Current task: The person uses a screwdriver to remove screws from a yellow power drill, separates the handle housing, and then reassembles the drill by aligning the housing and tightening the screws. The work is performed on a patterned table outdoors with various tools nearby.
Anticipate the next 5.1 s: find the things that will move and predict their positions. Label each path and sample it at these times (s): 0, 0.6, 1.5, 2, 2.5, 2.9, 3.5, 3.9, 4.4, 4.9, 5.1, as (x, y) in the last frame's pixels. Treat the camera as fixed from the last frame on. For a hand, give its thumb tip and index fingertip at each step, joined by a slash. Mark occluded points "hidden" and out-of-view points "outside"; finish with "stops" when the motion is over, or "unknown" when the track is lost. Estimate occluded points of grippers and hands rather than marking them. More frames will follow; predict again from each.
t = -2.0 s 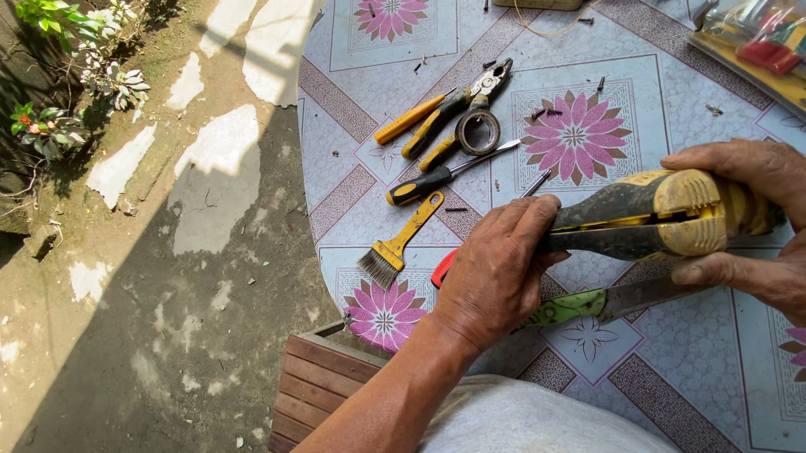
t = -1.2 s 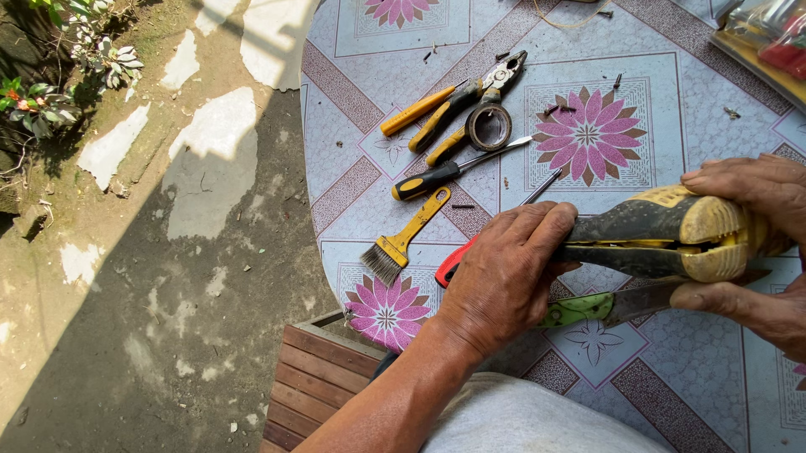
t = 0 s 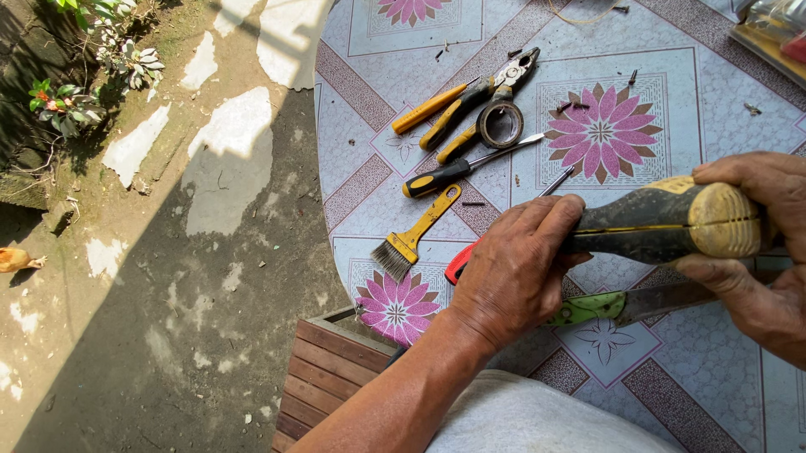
yellow and black power drill: (674, 223) (658, 208) (669, 172) (633, 165) (626, 159) (620, 161) (637, 172) (628, 193) (613, 197) (607, 200) (604, 199)
small black screw: (563, 107) (563, 107) (563, 107) (563, 107) (563, 107) (563, 107) (563, 107) (563, 107) (563, 107) (574, 123) (578, 129)
left hand: (584, 254)/(579, 208) (607, 250)/(585, 190) (636, 214)/(597, 163) (599, 159)/(567, 168) (563, 154)/(558, 184) (557, 173)/(552, 205) (584, 198)/(576, 229) (575, 225)/(567, 240) (540, 176)/(524, 190) (535, 120)/(540, 120) (548, 102)/(552, 106)
right hand: (675, 256)/(713, 170) (664, 236)/(699, 156) (656, 184)/(682, 120) (614, 117)/(606, 108) (603, 103)/(599, 106) (599, 106)/(596, 107) (606, 122)/(602, 116) (605, 147)/(595, 143) (597, 155)/(590, 147) stops

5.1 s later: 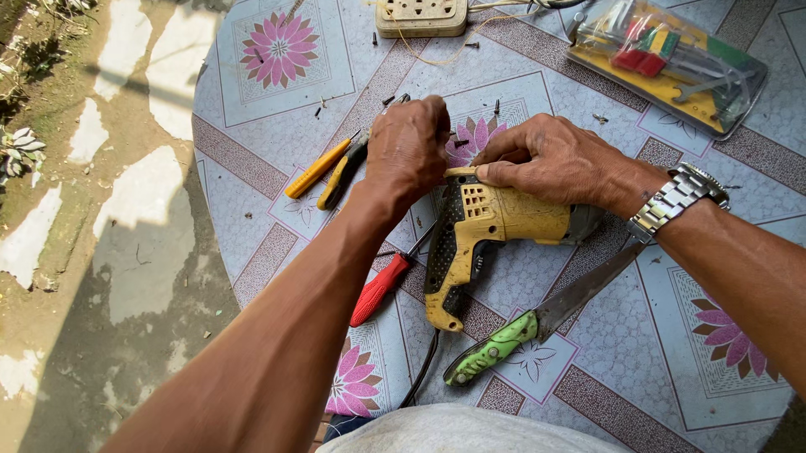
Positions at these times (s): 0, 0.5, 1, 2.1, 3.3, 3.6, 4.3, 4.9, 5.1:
yellow and black power drill: (501, 216) (504, 215) (504, 217) (515, 204) (517, 203) (517, 206) (512, 208) (511, 208) (507, 213)
red-handled screwdriver: (384, 283) hidden hidden (412, 260) (370, 235) (343, 215) (366, 211) (385, 181) (417, 178)
left hand: (436, 131)/(441, 134) (459, 174)/(456, 171) (456, 162)/(458, 162) (384, 200)/(384, 202) (375, 234)/(378, 212) (367, 193)/(318, 166) (413, 153)/(342, 136) (430, 144)/(386, 106) (477, 130)/(433, 50)
right hand: (481, 178)/(481, 167) (482, 175)/(485, 168) (485, 178)/(486, 167) (493, 167)/(492, 153) (495, 168)/(496, 157) (495, 168)/(495, 158) (492, 169)/(491, 160) (492, 170)/(491, 160) (489, 175)/(487, 168)

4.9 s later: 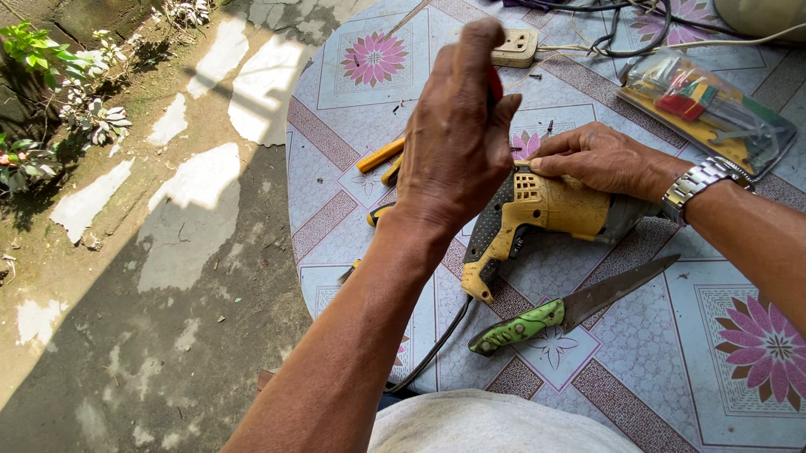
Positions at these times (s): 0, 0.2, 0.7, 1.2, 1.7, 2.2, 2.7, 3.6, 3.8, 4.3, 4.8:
red-handled screwdriver: (494, 86) (522, 78) (535, 66) (544, 49) (553, 33) hidden hidden hidden (541, 118) (533, 125) hidden
left hand: (513, 94)/(499, 43) (553, 84)/outside (576, 57)/(561, 8) (582, 11)/(572, 12) outside (571, 18)/(556, 17) (578, 9)/(563, 14) outside/(588, 48) outside/(593, 51) outside outside
right hand: (534, 167)/(531, 166) (532, 169)/(528, 170) (536, 169)/(536, 174) (530, 170)/(529, 175) (544, 165)/(526, 168) (548, 158)/(529, 166) (540, 164)/(534, 166) (537, 164)/(531, 166) (537, 165)/(530, 170) (552, 137)/(529, 114) (530, 110)/(526, 89)

